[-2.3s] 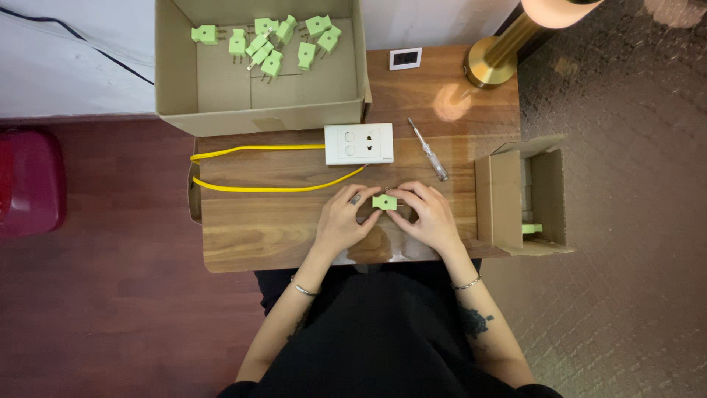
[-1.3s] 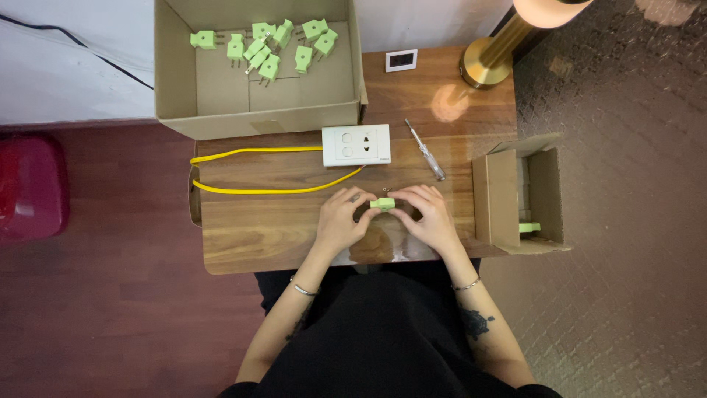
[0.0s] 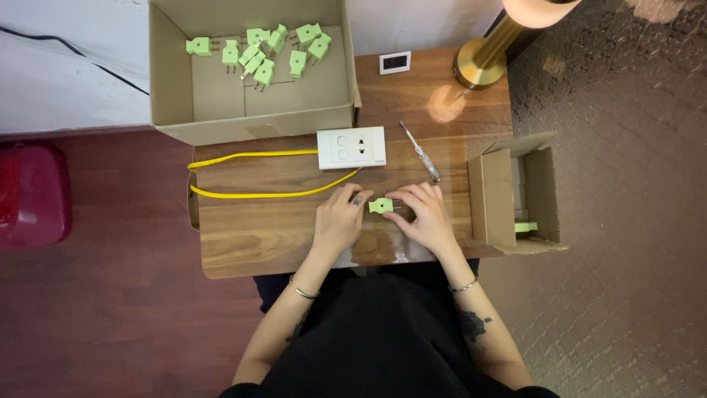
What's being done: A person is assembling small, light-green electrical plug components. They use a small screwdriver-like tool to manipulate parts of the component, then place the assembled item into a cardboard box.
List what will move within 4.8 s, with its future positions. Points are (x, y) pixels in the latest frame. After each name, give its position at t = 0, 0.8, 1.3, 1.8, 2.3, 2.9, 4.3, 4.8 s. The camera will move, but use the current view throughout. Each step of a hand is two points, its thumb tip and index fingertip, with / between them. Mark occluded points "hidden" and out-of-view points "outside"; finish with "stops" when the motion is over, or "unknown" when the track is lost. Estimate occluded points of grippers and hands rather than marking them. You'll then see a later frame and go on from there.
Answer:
light-green electrical plug: (382, 206) (382, 205) (384, 205) (387, 203) (387, 203) (384, 205) (374, 187) (375, 189)
left hand: (362, 203)/(371, 197) (367, 198)/(365, 196) (376, 206)/(375, 203) (380, 209)/(380, 206) (381, 210)/(380, 205) (376, 216)/(379, 208) (374, 195)/(372, 188) (375, 197)/(373, 190)
right hand: (385, 215)/(387, 197) (385, 214)/(386, 197) (385, 213)/(388, 196) (386, 214)/(387, 197) (385, 214)/(388, 197) (385, 215)/(387, 197) (387, 192)/(387, 192) (388, 189)/(387, 191)

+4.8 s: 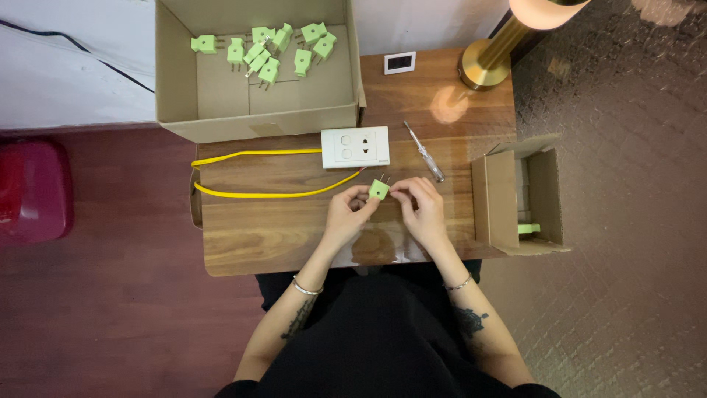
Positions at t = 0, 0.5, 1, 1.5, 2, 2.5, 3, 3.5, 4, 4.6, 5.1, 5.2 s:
clear-handled tester screwdriver: (424, 153) (424, 153) (424, 153) (424, 154) (428, 191) (408, 209) (403, 210) stops
right hand: (391, 190)/(391, 192) (383, 195)/(383, 196) (402, 182)/(397, 178) (430, 171)/(436, 165) (433, 198)/(436, 191) (415, 215)/(415, 210) (406, 216)/(409, 211) (400, 220)/(403, 217) (400, 218)/(401, 210) (403, 216)/(402, 205) (405, 217)/(405, 200) (404, 215)/(408, 198)

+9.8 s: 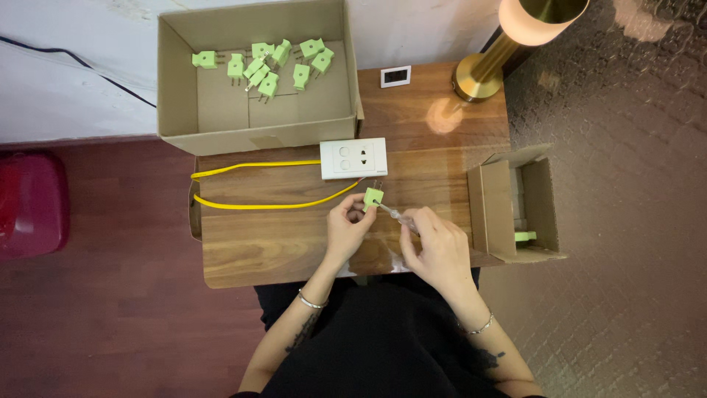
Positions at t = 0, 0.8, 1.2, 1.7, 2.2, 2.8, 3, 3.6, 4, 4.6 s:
light-green electrical plug: (373, 197) (374, 197) (375, 198) (374, 199) (374, 198) (375, 198) (373, 197) (376, 199) (377, 201) (533, 216)
clear-handled tester screwdriver: (400, 218) (401, 216) (403, 218) (402, 215) (400, 215) (408, 216) (423, 209) (415, 176) (411, 175) (406, 175)
left hand: (373, 208)/(370, 196) (374, 209)/(370, 197) (376, 209)/(372, 197) (374, 210)/(372, 197) (374, 210)/(372, 198) (376, 209)/(372, 198) (374, 206)/(371, 198) (375, 206)/(372, 200) (379, 210)/(375, 198) (528, 228)/(531, 212)
right hand: (405, 227)/(403, 222) (402, 218)/(412, 223) (406, 228)/(410, 219) (407, 225)/(411, 218) (403, 221)/(410, 219) (417, 221)/(418, 219) (428, 213)/(429, 209) (417, 191)/(425, 189) (418, 190)/(426, 183) (428, 184)/(431, 177)

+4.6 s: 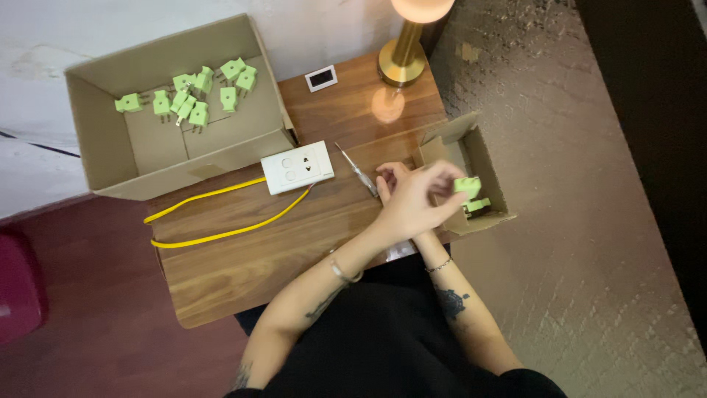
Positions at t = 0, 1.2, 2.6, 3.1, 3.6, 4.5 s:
light-green electrical plug: (228, 97) (228, 97) (228, 97) (228, 97) (256, 136) (314, 215)
left hand: (464, 199)/(464, 183) (473, 206)/(470, 204) (313, 113)/(311, 108) (217, 105)/(216, 97) (225, 108)/(216, 96) (325, 219)/(323, 195)

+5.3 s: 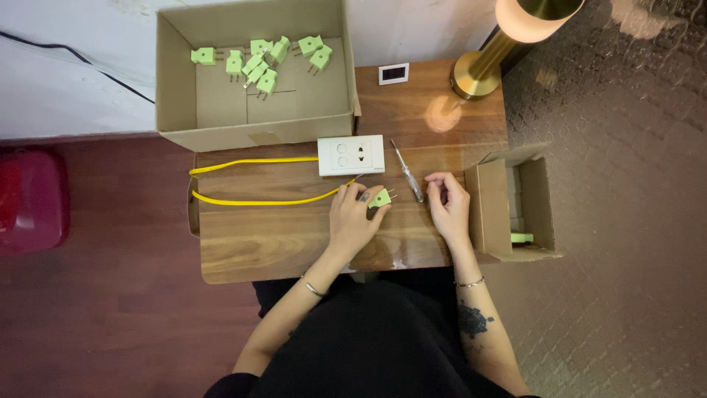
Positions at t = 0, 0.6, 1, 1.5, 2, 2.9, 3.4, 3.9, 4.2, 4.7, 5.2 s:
clear-handled tester screwdriver: (408, 171) (407, 172) (408, 173) (426, 185) (403, 190) (388, 187) (383, 187) (395, 191) (390, 188) (386, 190) (385, 196)
right hand: (433, 184)/(427, 181) (422, 186)/(420, 180) (408, 188)/(419, 184) (420, 187)/(428, 184) (393, 188)/(402, 185) (377, 188)/(386, 182) (377, 190)/(375, 188) (398, 199)/(386, 174) (385, 192)/(394, 183) (391, 190)/(380, 188) (375, 200)/(382, 188)

